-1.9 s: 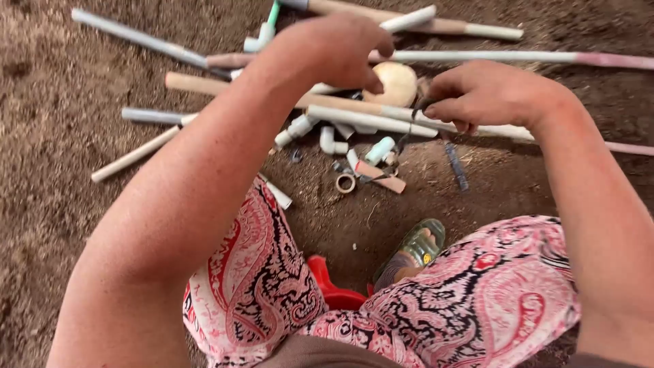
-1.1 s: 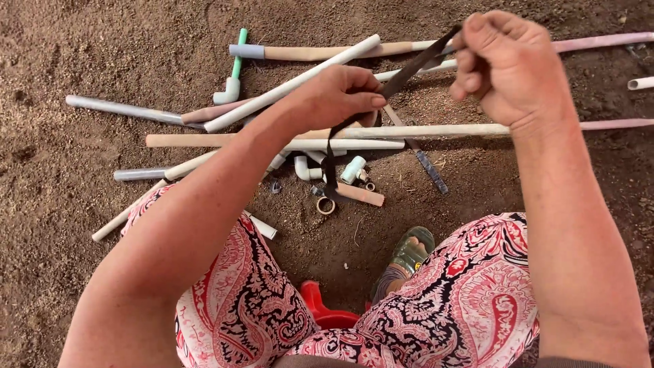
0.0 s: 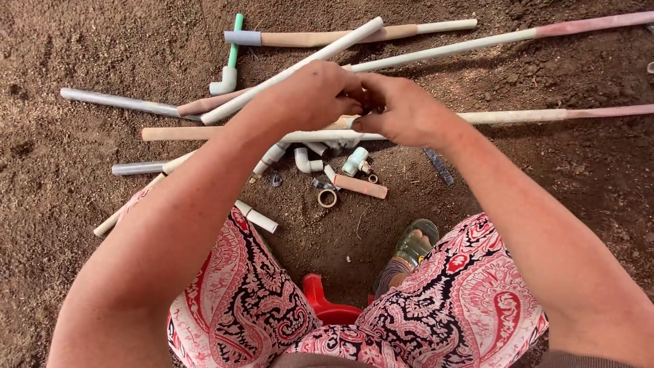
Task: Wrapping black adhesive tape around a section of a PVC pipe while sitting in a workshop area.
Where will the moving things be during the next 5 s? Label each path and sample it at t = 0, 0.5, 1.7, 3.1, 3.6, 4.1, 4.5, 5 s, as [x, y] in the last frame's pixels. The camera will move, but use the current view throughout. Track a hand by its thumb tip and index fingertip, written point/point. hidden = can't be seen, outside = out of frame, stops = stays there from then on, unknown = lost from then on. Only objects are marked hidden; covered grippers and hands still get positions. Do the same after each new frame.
black tape strip: [366, 100] [366, 85] [359, 86] [383, 106] [380, 114] [380, 110] [365, 98] [362, 17]
long PVC pipe with tan and pink ends: [460, 119] [460, 119] [460, 119] [460, 119] [460, 119] [460, 119] [460, 119] [398, 128]
left hand: [352, 105]/[366, 104] [323, 79]/[321, 78] [321, 37]/[323, 49] [384, 80]/[406, 55] [383, 83]/[380, 81] [383, 79]/[384, 76] [385, 49]/[372, 58] [370, 34]/[374, 31]
right hand: [355, 130]/[340, 97] [386, 103]/[379, 98] [367, 102]/[362, 99] [370, 101]/[370, 109] [369, 97]/[365, 102] [366, 89]/[366, 96] [393, 140]/[397, 124] [409, 145]/[411, 136]

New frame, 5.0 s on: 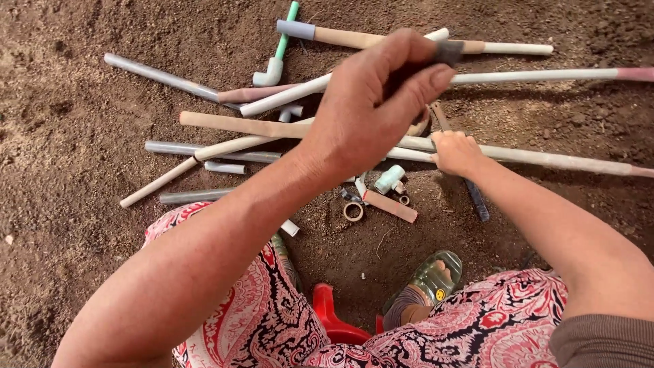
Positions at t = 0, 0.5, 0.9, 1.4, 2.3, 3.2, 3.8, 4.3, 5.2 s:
black tape strip: [441, 53] [454, 98] [365, 151] [392, 127] [374, 118] [423, 139] [390, 118] [382, 129] [410, 111]
long PVC pipe with tan and pink ends: [429, 145] [420, 130] [555, 78] [571, 233] [636, 284] [488, 205] [489, 215] [481, 214] [496, 186]
left hand: [450, 75]/[452, 70] [459, 121]/[450, 114] [388, 102]/[386, 94] [411, 92]/[430, 71] [397, 111]/[398, 111] [436, 124]/[422, 122] [407, 81]/[381, 85] [444, 78]/[418, 75] [377, 144]/[363, 142]
right hand: [433, 157]/[435, 148] [420, 133]/[415, 121] [501, 78]/[492, 41] [459, 139]/[450, 101] [423, 141]/[425, 85] [400, 135]/[399, 134] [401, 143]/[400, 117] [397, 144]/[390, 115] [411, 128]/[411, 94]

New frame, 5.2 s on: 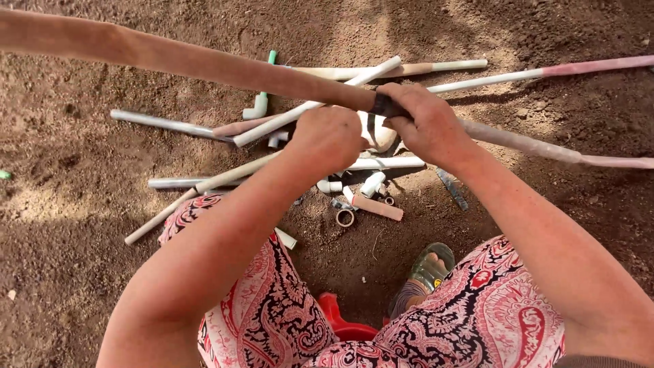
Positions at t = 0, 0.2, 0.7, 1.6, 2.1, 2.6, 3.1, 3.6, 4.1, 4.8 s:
black tape strip: [381, 105] [387, 99] [382, 101] [385, 111] [388, 112] [374, 109] [368, 119] [363, 128] [358, 137] [374, 106]
long PVC pipe with tan and pink ends: [417, 113] [424, 108] [423, 110] [419, 118] [415, 113] [405, 117] [403, 126] [404, 124] [398, 134] [413, 118]
left hand: [358, 138]/[346, 137] [372, 131]/[349, 107] [372, 104]/[374, 96] [385, 135]/[376, 136] [378, 103]/[375, 114] [369, 86]/[350, 104] [363, 89]/[350, 98] [365, 88]/[350, 90] [369, 105]/[352, 103] [384, 163]/[380, 160]
right hand: [384, 119]/[380, 90] [390, 114]/[385, 85] [388, 117]/[381, 83] [387, 120]/[376, 91] [378, 117]/[370, 91] [375, 121]/[369, 94] [374, 130]/[359, 99] [371, 127]/[356, 98] [365, 140]/[348, 118] [386, 119]/[373, 106]

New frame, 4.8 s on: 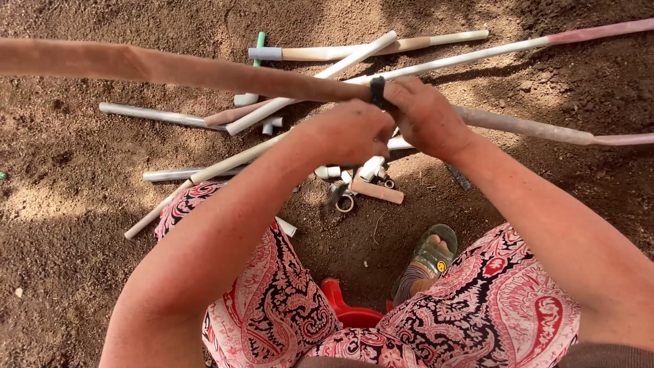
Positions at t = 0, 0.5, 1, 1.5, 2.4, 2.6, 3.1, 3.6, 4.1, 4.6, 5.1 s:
black tape strip: [377, 92] [428, 52] [432, 88] [433, 84] [427, 88] [432, 78] [441, 61] [437, 60] [397, 102] [404, 129] [401, 91]
long PVC pipe with tan and pink ends: [419, 104] [468, 68] [476, 99] [474, 89] [473, 90] [476, 83] [477, 71] [476, 70] [434, 113] [429, 137] [423, 137]
left hand: [388, 153]/[384, 150] [416, 84]/[408, 56] [414, 110]/[422, 69] [408, 99]/[416, 74] [410, 107]/[419, 93] [407, 102]/[419, 97] [391, 130]/[407, 125] [459, 165]/[437, 160] [454, 140]/[453, 137] [430, 96]/[427, 97] [413, 100]/[408, 87]
right hand: [390, 105]/[376, 91] [429, 84]/[420, 51] [436, 124]/[422, 97] [428, 106]/[432, 68] [424, 105]/[428, 69] [435, 104]/[436, 59] [430, 88]/[441, 46] [434, 85]/[445, 30] [399, 123]/[389, 94] [388, 158]/[402, 150] [370, 145]/[377, 145]

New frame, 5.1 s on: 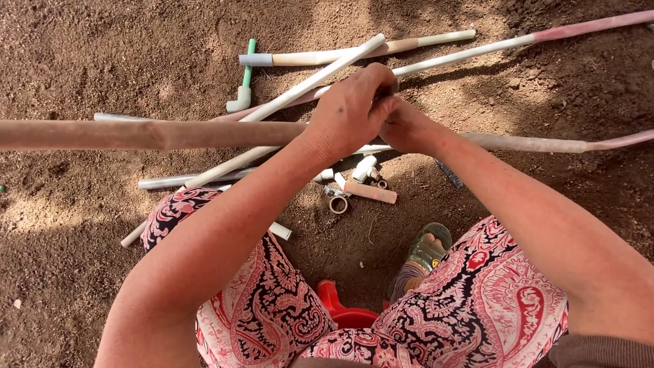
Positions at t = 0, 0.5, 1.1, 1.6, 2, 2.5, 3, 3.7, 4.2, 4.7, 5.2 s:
black tape strip: [384, 92] [372, 130] [408, 99] [398, 135] [394, 140] [391, 131] [399, 134] [401, 134] [386, 148] [392, 141] [396, 134]
long PVC pipe with tan and pink ends: [409, 137] [407, 154] [443, 120] [433, 137] [432, 139] [429, 138] [434, 134] [436, 134] [421, 145] [425, 140] [429, 136]
left hand: [394, 100]/[389, 87] [380, 177]/[370, 162] [369, 130]/[370, 123] [393, 91]/[389, 96] [389, 119]/[383, 114] [378, 113]/[372, 106] [357, 102]/[363, 91] [389, 125]/[399, 92] [378, 146]/[365, 131] [380, 145]/[366, 137] [383, 150]/[387, 136]
right hand: [357, 146]/[365, 145] [365, 154]/[370, 152] [406, 88]/[397, 109] [392, 115]/[395, 131] [377, 107]/[391, 133] [389, 111]/[377, 117] [373, 103]/[391, 128] [377, 102]/[383, 124] [370, 124]/[375, 136] [367, 121]/[372, 131] [375, 101]/[385, 123]

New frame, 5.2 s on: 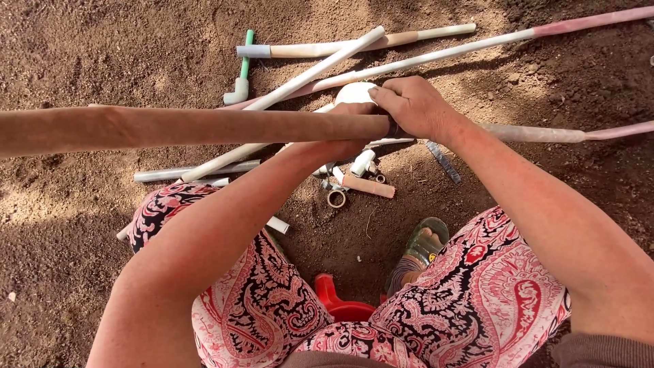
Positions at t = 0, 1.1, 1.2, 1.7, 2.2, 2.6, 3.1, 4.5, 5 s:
black tape strip: [393, 127] [403, 156] [404, 157] [411, 128] [404, 95] [406, 100] [411, 102] [399, 91] [381, 125]
long PVC pipe with tan and pink ends: [427, 129] [428, 156] [430, 155] [441, 130] [442, 101] [443, 104] [446, 105] [440, 93] [425, 99]
left hand: [380, 143]/[384, 129] [382, 175]/[388, 159] [381, 167]/[380, 162] [410, 145]/[401, 132] [395, 113]/[386, 113] [393, 113]/[386, 103] [400, 115]/[402, 100] [395, 98]/[391, 122] [399, 87]/[396, 113]
right hand: [371, 92]/[382, 115] [362, 126]/[380, 130] [355, 132]/[371, 133] [372, 73]/[380, 98] [390, 122]/[398, 113] [400, 136]/[401, 113] [397, 130]/[402, 106] [392, 107]/[391, 84] [385, 101]/[391, 92]

